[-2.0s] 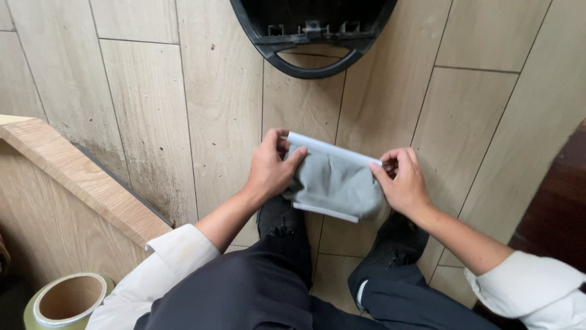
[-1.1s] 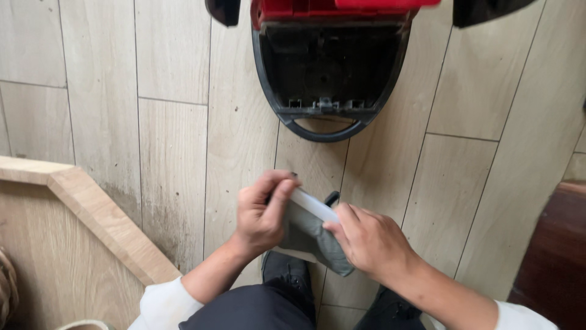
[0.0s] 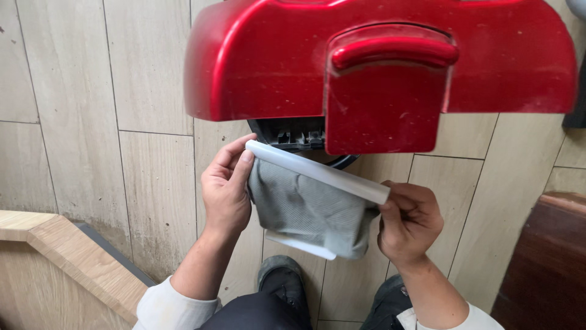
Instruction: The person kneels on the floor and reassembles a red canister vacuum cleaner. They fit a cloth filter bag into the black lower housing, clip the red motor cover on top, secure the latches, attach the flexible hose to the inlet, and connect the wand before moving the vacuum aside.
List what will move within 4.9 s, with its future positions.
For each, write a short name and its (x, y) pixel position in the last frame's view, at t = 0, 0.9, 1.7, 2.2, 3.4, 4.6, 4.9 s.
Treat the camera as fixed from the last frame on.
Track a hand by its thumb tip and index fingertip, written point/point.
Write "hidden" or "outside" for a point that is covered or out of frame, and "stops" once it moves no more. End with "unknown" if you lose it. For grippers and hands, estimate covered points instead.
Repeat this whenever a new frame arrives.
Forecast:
grey cloth filter bag with white collar: (311, 202) (321, 155) (312, 115) (318, 104) (318, 106) (322, 112) (324, 106)
left hand: (248, 154)/(251, 140) (303, 185)/(262, 104) (282, 112)/(267, 94) (269, 116)/(262, 116) (281, 137)/(275, 125) (282, 137)/(272, 137) (284, 131)/(278, 134)
right hand: (387, 194)/(396, 183) (394, 124)/(382, 126) (374, 113)/(368, 108) (377, 95)/(389, 100) (355, 136)/(375, 118) (360, 131)/(372, 130) (361, 126)/(375, 125)

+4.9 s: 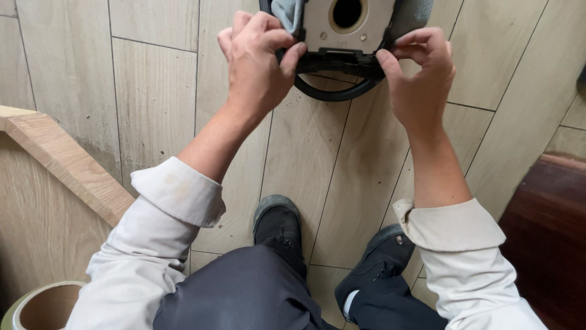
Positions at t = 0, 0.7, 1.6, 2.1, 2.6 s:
red canister vacuum cleaner: (341, 32) (341, 32) (341, 32) (354, 40) (350, 35)
left hand: (300, 48)/(293, 49) (303, 25)/(297, 12) (310, 46)/(262, 7) (318, 51)/(283, 14) (313, 46)/(280, 12)
right hand: (383, 50)/(398, 49) (382, 33)/(393, 10) (373, 53)/(405, 30) (367, 65)/(404, 41) (359, 51)/(385, 48)

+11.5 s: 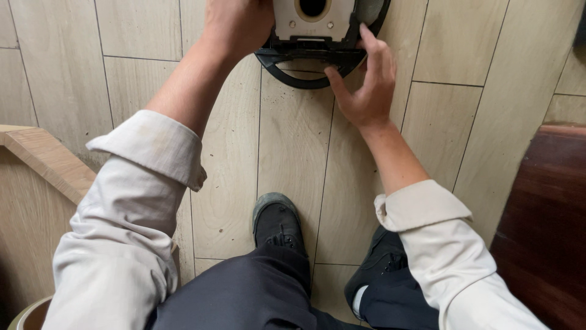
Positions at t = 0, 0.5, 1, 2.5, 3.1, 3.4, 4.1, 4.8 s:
grey cloth filter bag with white collar: (314, 16) (312, 10) (314, 9) (310, 1) hidden hidden hidden hidden
red canister vacuum cleaner: (316, 26) (316, 26) (316, 26) (316, 26) (313, 6) (314, 8) outside outside
right hand: (327, 66)/(361, 31) (349, 64)/outside (350, 53)/outside outside (358, 59)/(366, 37) (355, 59)/(344, 53) (402, 40)/(379, 40) (522, 19)/(495, 21)

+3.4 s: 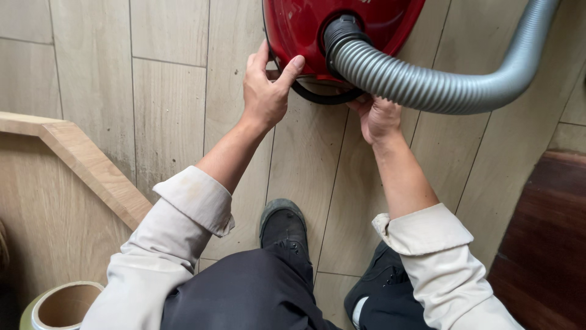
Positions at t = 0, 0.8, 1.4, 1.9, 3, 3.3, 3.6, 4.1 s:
red canister vacuum cleaner: (339, 29) (368, 16) (421, 27) (423, 21) (425, 20) (428, 19) (431, 26) (433, 33)
left hand: (302, 57)/(282, 33) (326, 70)/(311, 83) outside (357, 63)/(325, 2) (368, 160)/(362, 123) (339, 82)/(335, 61) outside (344, 7)/outside
right hand: (371, 77)/(361, 72) (417, 63)/(394, 61) (531, 52)/(505, 50) (533, 38)/(522, 29) outside (507, 34)/(536, 10) (377, 106)/(444, 66) (417, 95)/(463, 77)

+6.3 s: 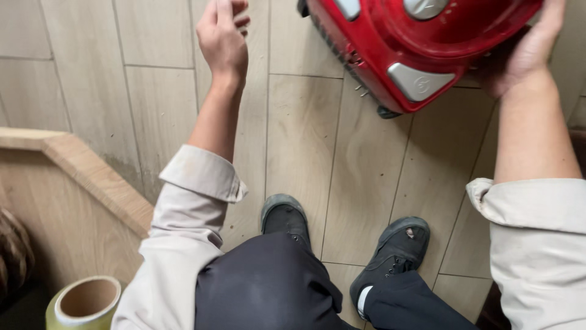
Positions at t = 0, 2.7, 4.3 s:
red canister vacuum cleaner: (421, 41) outside outside
right hand: outside (491, 22)/outside outside

